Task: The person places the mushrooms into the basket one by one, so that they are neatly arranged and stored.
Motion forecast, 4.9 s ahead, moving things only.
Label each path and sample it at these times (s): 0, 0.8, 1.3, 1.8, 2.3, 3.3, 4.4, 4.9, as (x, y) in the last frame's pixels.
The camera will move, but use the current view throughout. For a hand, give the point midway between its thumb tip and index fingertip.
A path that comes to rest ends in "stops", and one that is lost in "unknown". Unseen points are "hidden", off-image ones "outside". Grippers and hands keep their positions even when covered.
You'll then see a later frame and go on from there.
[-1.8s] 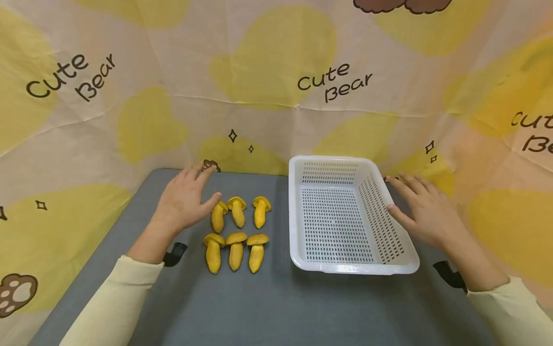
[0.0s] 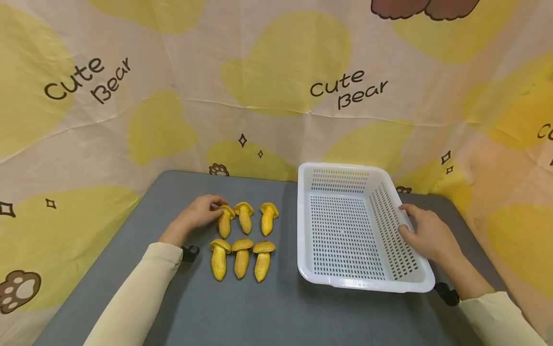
yellow mushroom: (225, 222) (223, 221) (221, 215) (228, 208) (242, 201) (285, 190) (322, 192) (325, 199)
left hand: (222, 208) (219, 207) (215, 201) (222, 194) (236, 187) (280, 175) (318, 180) (324, 185)

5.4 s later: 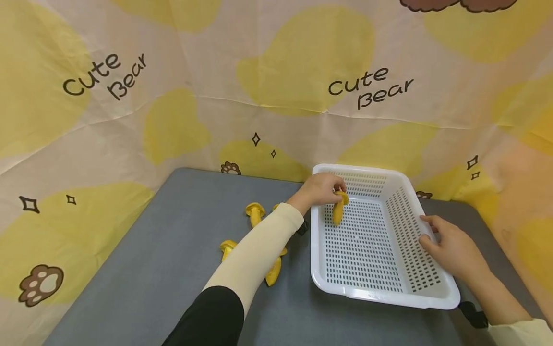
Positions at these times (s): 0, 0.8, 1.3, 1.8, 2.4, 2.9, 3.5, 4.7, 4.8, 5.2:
left hand: (340, 195) (338, 198) (337, 199) (337, 201) (339, 198) (346, 191) (345, 182) (301, 184) (296, 185) (281, 190)

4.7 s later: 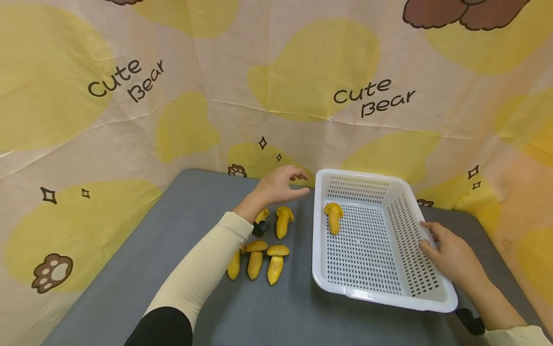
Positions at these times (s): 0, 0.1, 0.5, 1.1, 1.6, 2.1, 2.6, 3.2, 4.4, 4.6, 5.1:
yellow mushroom: (262, 215) (262, 215) (262, 215) (262, 215) (262, 215) (261, 221) (260, 220) (260, 216) (279, 207) (283, 206) (298, 201)
left hand: (306, 186) (301, 187) (286, 192) (273, 197) (265, 202) (263, 208) (260, 209) (258, 204) (278, 193) (282, 193) (295, 188)

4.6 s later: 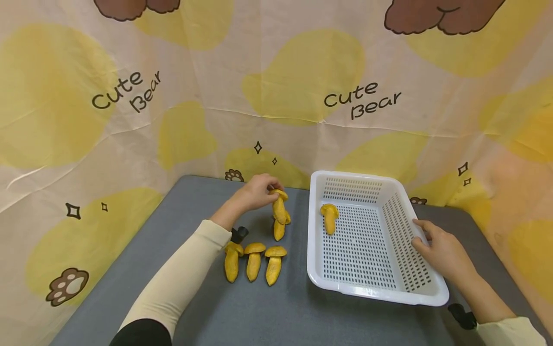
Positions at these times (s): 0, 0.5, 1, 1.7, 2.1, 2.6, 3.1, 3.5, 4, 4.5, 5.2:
yellow mushroom: (279, 207) (293, 201) (312, 196) (345, 190) (356, 198) (362, 207) (362, 213) (356, 218) (352, 221) stops
left hand: (278, 194) (289, 189) (309, 182) (344, 176) (355, 184) (362, 194) (363, 201) (357, 206) (353, 209) (351, 209) (358, 199)

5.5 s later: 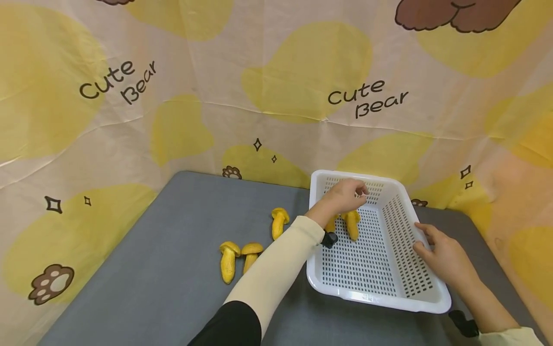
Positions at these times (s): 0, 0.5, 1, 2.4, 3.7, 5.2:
left hand: (364, 197) (356, 187) (334, 184) (294, 199) (287, 217) (288, 207)

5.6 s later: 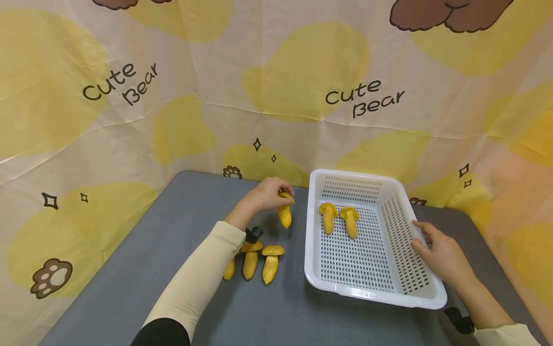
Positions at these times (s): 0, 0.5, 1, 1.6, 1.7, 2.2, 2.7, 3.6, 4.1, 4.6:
yellow mushroom: (285, 210) (288, 202) (295, 198) (310, 196) (313, 196) (328, 196) (345, 201) (364, 213) (368, 215) (371, 218)
left hand: (290, 201) (291, 190) (297, 186) (311, 184) (314, 184) (331, 185) (350, 190) (368, 202) (373, 204) (375, 207)

